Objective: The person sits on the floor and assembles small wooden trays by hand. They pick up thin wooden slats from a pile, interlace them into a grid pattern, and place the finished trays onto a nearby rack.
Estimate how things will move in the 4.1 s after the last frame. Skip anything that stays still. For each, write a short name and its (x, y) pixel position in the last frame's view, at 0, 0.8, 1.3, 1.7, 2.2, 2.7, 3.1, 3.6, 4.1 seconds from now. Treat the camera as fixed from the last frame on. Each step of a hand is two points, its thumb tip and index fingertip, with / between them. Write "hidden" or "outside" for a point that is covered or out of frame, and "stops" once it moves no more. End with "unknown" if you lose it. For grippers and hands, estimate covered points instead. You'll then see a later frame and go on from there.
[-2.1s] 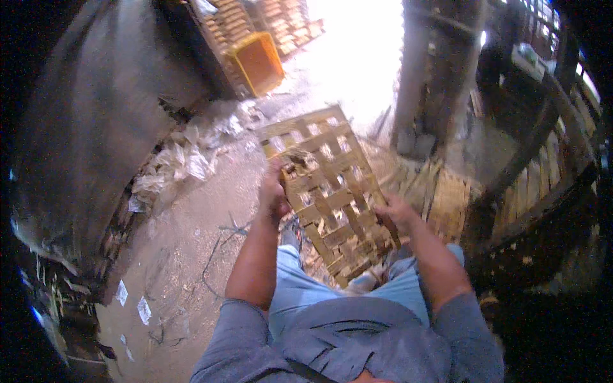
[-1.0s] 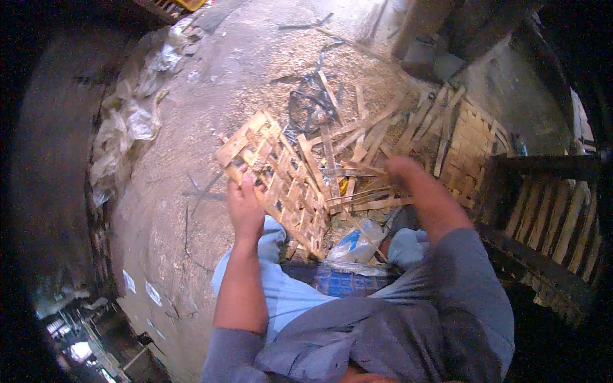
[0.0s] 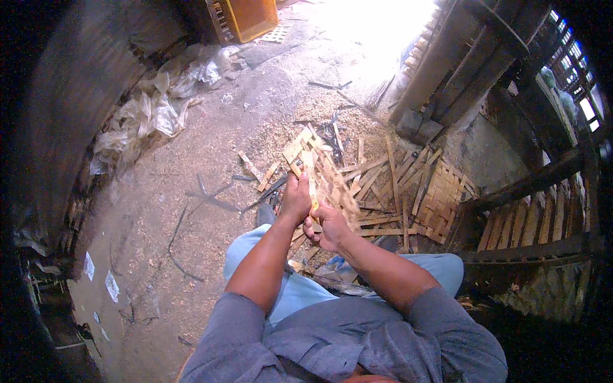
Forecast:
woven wooden lattice tray: (324, 177) (331, 199) (327, 228) (333, 230) (322, 230) (329, 240) (329, 232) (330, 231) (336, 219)
single thin wooden slat: (310, 187) (367, 112) (325, 152) (327, 154) (325, 149) (324, 158) (403, 159) (404, 174) (400, 164)
left hand: (302, 173)/(301, 167) (313, 165)/(317, 166) (337, 188)/(334, 182) (339, 191)/(334, 175) (337, 189)/(331, 179) (340, 188)/(334, 177) (328, 174)/(319, 162) (323, 164)/(326, 175) (314, 170)/(325, 175)
right hand: (313, 211)/(312, 205) (370, 136)/(366, 116) (337, 173)/(337, 172) (338, 175)/(338, 173) (339, 172)/(336, 173) (338, 178)/(337, 174) (397, 153)/(390, 151) (401, 159)/(386, 164) (403, 158)/(394, 164)

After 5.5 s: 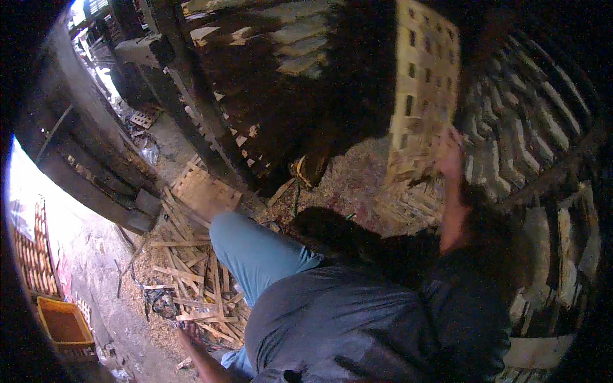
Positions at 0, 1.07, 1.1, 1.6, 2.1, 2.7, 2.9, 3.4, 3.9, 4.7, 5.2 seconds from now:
woven wooden lattice tray: (423, 96) (409, 164) (409, 164) hidden hidden hidden hidden hidden hidden hidden hidden
woven wooden slat panel: (204, 191) (204, 191) (204, 191) (204, 191) (208, 197) (200, 191) (202, 189) (198, 187) (177, 190) (180, 188) (203, 185)
left hand: (173, 324)/(179, 321) (189, 336)/(184, 337) (192, 333)/(187, 334) (201, 352)/(201, 354) (215, 345)/(214, 350) (216, 342)/(215, 347) (217, 343)/(215, 348) (214, 338)/(211, 344) (207, 323)/(203, 326) (211, 331)/(207, 334) (216, 334)/(212, 337)
right hand: (440, 138)/(444, 131) (321, 168)/(317, 158) (310, 172)/(304, 163) (241, 204)/(239, 202) (242, 200)/(246, 202) (230, 186)/(233, 188) (230, 182)/(232, 183) (221, 177)/(223, 178) (193, 206)/(196, 205) (197, 194)/(196, 190) (237, 205)/(238, 201)

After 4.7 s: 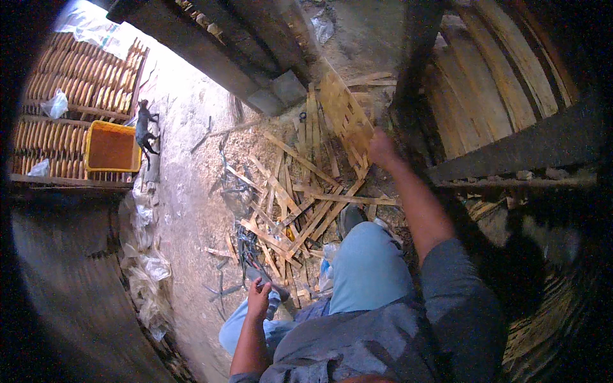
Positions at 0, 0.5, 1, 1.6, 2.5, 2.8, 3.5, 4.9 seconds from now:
woven wooden slat panel: (345, 117) (377, 135) (383, 146) (375, 165) (374, 166) (379, 147) (359, 168) (359, 168)
bundle of wooden slats: hidden hidden hidden hidden hidden (315, 144) (299, 151) (208, 271)
left hand: (269, 284)/(262, 277) (271, 286)/(264, 280) (277, 285)/(269, 278) (275, 288)/(267, 282) (274, 292)/(269, 287) (273, 292)/(267, 286) (261, 275)/(256, 271) (228, 260)/(235, 252)
right hand: (362, 140)/(364, 131) (397, 187)/(400, 181) (396, 198)/(403, 182) (389, 205)/(388, 194) (374, 199)/(383, 180) (371, 174)/(384, 164) (298, 166)/(315, 151) (246, 275)/(228, 259)

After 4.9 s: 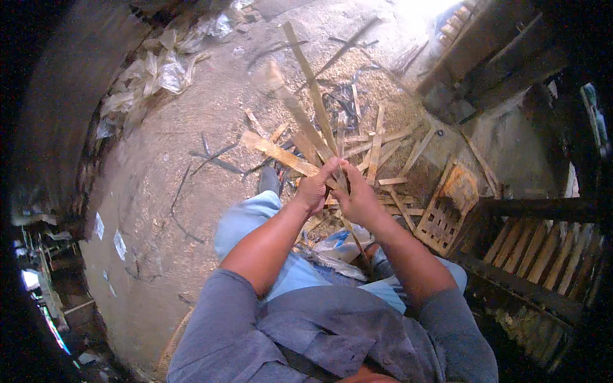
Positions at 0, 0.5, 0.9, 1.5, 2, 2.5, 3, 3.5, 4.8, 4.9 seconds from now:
bundle of wooden slats: (321, 153) (347, 165) (342, 175) (342, 171) (305, 170) (315, 153) (355, 175) (285, 144) (261, 132) (258, 133)
left hand: (334, 162)/(342, 162) (359, 179)/(353, 173) (355, 192)/(352, 180) (355, 181)/(359, 177) (316, 145)/(327, 151) (341, 170)/(342, 156) (356, 205)/(335, 151) (305, 135)/(307, 134) (250, 119)/(252, 123) (248, 120)/(251, 126)
right hand: (335, 193)/(341, 163) (416, 100)/(419, 101) (572, 76)/(560, 57) (366, 160)/(370, 158) (421, 120)/(424, 105) (338, 193)/(342, 161) (361, 174)/(357, 173) (332, 184)/(330, 158) (370, 172)/(382, 169) (367, 181)/(376, 179)

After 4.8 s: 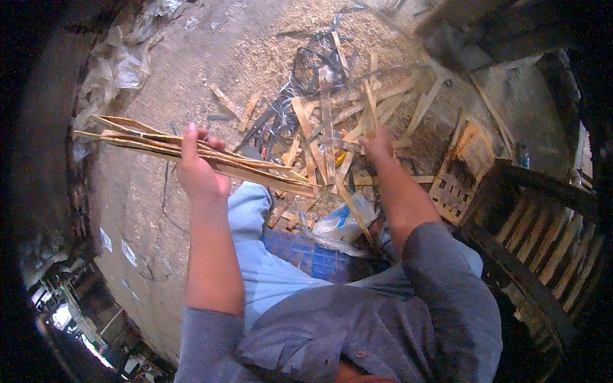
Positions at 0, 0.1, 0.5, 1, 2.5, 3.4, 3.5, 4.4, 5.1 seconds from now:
bundle of wooden slats: (199, 153) (196, 154) (206, 152) (214, 152) (323, 148) (320, 162) (317, 161) (206, 159) (205, 165)
small handful of wooden slats: (372, 120) (366, 128) (384, 147) (386, 164) (433, 84) (335, 76) (352, 79) hidden hidden
left hand: (189, 127)/(196, 130) (188, 128)/(196, 132) (192, 123)/(199, 125) (200, 120)/(204, 124) (348, 176)/(346, 162) (342, 170)/(342, 148) (341, 167)/(341, 148) (183, 132)/(190, 131) (178, 139)/(186, 138)
right hand: (368, 136)/(381, 131) (365, 147)/(376, 142) (396, 154)/(396, 144) (406, 185)/(408, 178) (393, 80)/(400, 70) (325, 70)/(317, 43) (343, 71)/(338, 49) (346, 187)/(356, 181) (339, 142)/(370, 153)

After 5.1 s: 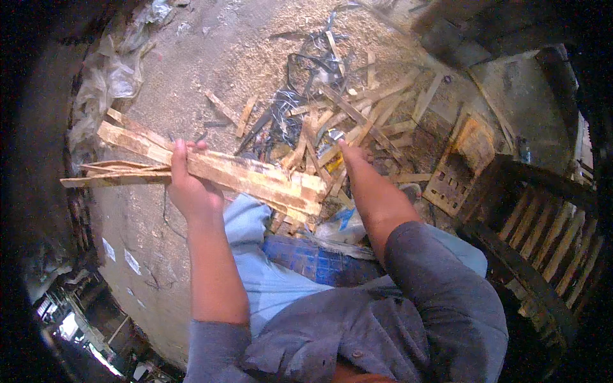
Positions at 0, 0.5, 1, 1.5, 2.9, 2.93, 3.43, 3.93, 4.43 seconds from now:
bundle of wooden slats: (206, 170) (193, 174) (200, 153) (217, 122) (301, 123) (291, 119) (231, 129) (219, 120) (221, 103)
handful of wooden slats: (359, 134) (354, 123) (402, 121) (425, 156) (216, 140) (180, 149) (121, 244) (64, 233) hidden
left hand: (178, 145)/(185, 144) (178, 152)/(185, 151) (194, 127)/(196, 124) (238, 112)/(245, 109) (327, 162)/(322, 137) (318, 148)/(316, 129) (233, 111)/(264, 95) (236, 109)/(264, 100) (239, 104)/(248, 101)
right hand: (338, 142)/(370, 152) (339, 131)/(363, 134) (389, 135)/(402, 129) (420, 138)/(413, 139) (358, 109)/(362, 89) (356, 108)/(361, 86) (249, 146)/(251, 92) (250, 93)/(255, 86) unknown

